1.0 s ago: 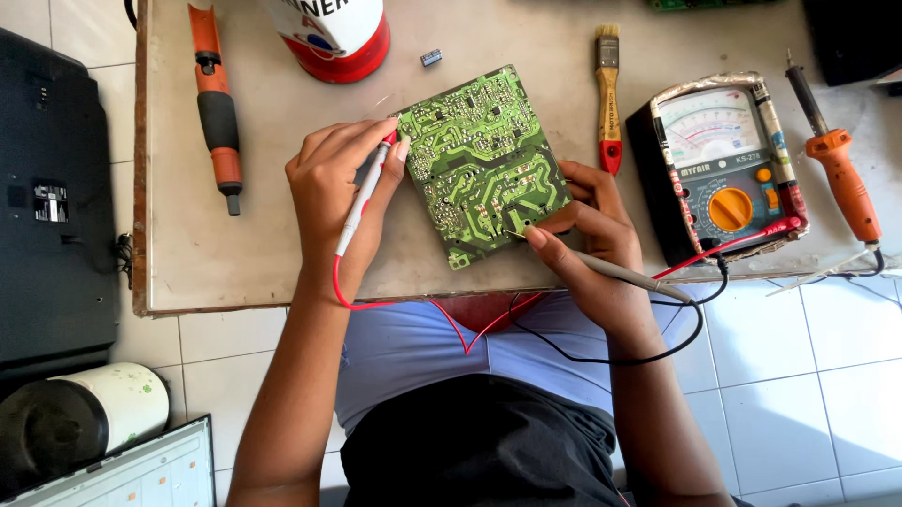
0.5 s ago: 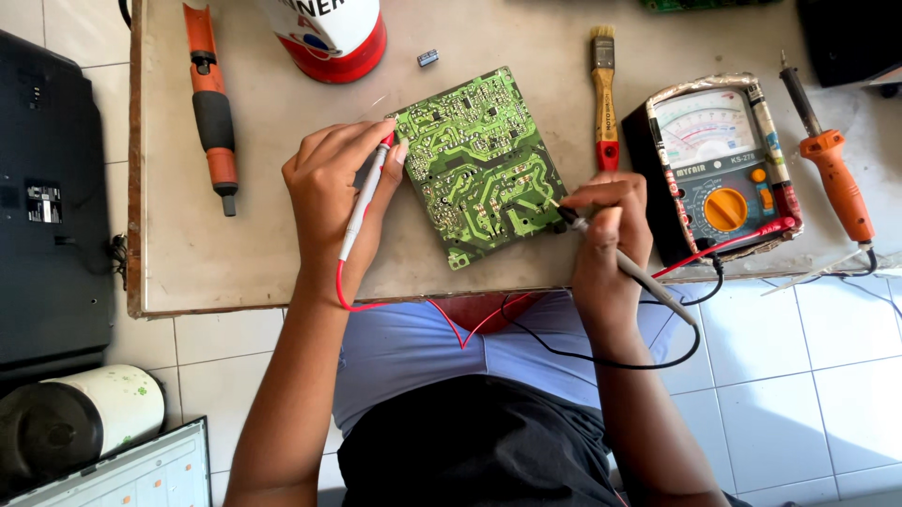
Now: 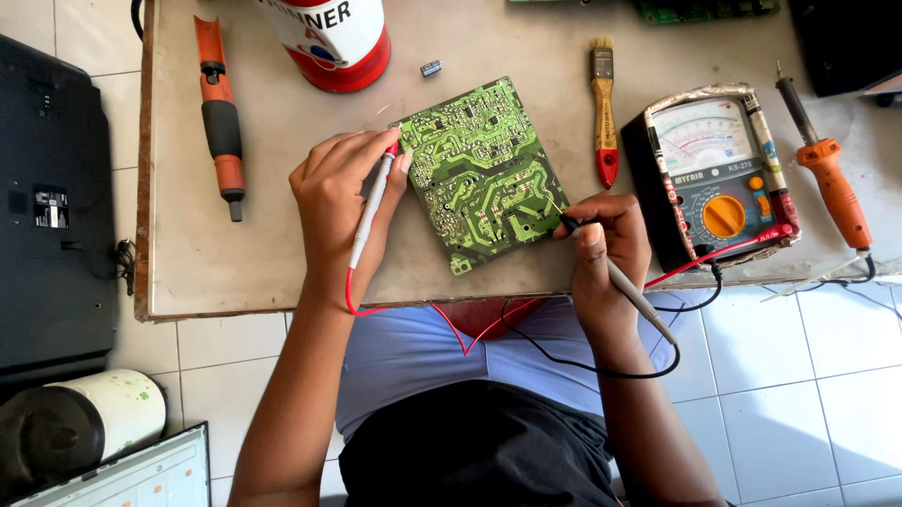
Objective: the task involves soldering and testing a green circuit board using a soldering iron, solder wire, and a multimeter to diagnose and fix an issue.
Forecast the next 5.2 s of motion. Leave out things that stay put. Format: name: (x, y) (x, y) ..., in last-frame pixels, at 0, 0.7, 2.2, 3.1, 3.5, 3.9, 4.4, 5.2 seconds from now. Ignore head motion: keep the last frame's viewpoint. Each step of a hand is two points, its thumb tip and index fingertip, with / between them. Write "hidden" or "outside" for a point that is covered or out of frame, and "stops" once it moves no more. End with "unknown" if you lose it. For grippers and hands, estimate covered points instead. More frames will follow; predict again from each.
black-tipped multimeter probe: (617, 277) (609, 266) (542, 314) (538, 326) (531, 341) (613, 274) (639, 254) (657, 268)
right hand: (593, 227)/(574, 210) (581, 216)/(577, 200) (488, 291)/(488, 277) (487, 306)/(481, 296) (486, 318)/(476, 303) (572, 252)/(565, 231) (601, 223)/(591, 213) (615, 234)/(601, 229)

